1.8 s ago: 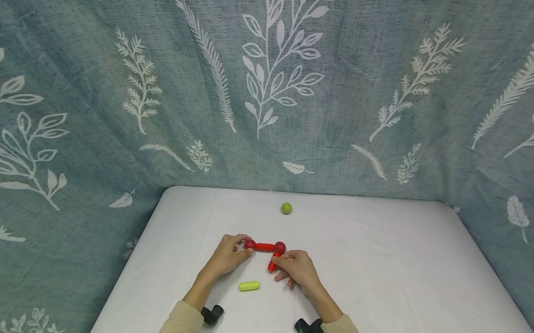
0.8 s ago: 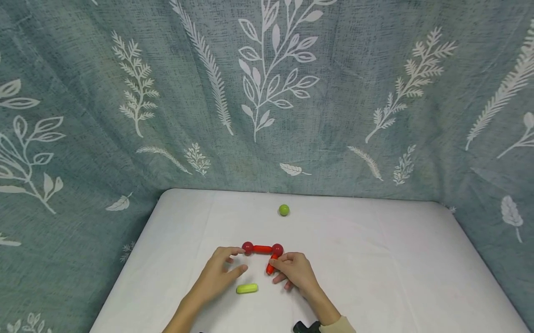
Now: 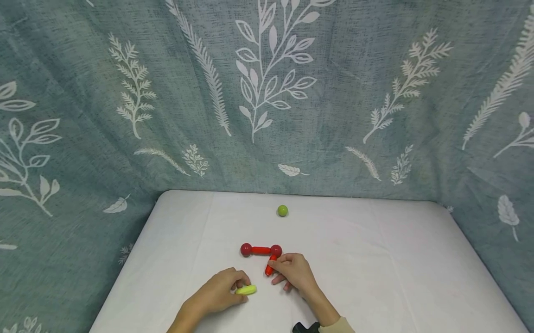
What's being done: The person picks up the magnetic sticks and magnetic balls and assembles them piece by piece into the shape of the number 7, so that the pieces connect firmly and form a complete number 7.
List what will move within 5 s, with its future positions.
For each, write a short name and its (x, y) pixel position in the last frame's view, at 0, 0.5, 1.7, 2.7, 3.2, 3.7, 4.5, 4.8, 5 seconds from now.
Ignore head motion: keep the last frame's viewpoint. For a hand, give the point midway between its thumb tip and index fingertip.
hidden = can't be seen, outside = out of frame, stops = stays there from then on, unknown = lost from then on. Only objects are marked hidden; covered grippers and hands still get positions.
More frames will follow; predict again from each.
lime green magnetic stick: (246, 290) (247, 290) (264, 286) (254, 287) (253, 295) (251, 296) (251, 292) (257, 288) (260, 288)
left hand: (256, 289) (258, 287) (272, 283) (264, 285) (261, 289) (260, 275) (259, 291) (265, 287) (267, 286)

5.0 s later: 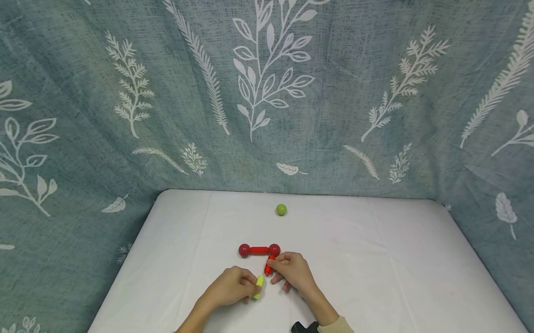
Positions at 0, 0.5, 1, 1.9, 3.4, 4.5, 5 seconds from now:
green magnetic ball: (281, 210) (281, 210) (281, 210) (281, 210) (281, 209) (266, 225) (254, 264)
left hand: (266, 285) (271, 283) (270, 282) (274, 212) (287, 207) (274, 224) (262, 260)

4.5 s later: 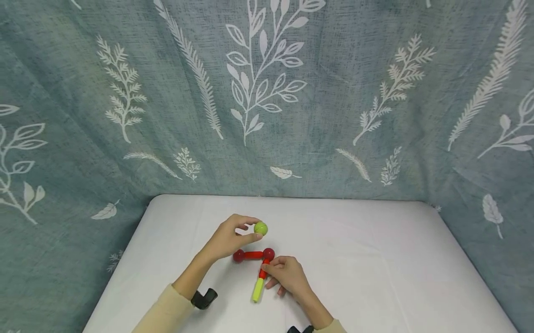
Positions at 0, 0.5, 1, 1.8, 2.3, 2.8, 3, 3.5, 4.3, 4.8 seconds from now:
lime green magnetic stick: (259, 290) (259, 290) (259, 290) (259, 290) (259, 290) (259, 290) (259, 290) (259, 290) (259, 290) (280, 273)
green magnetic ball: (260, 228) (249, 268) (245, 307) (250, 309) (251, 307) (252, 306) (252, 307) (252, 307) (252, 307) (274, 290)
red magnetic stick and ball assembly: (256, 255) (256, 255) (256, 255) (256, 255) (256, 255) (256, 255) (256, 255) (256, 255) (258, 254) (279, 240)
left hand: (269, 227) (257, 264) (253, 302) (255, 306) (256, 304) (255, 304) (251, 288) (247, 251) (250, 249) (271, 235)
right hand: (270, 263) (271, 263) (270, 263) (271, 263) (271, 263) (271, 263) (271, 262) (270, 262) (272, 262) (292, 249)

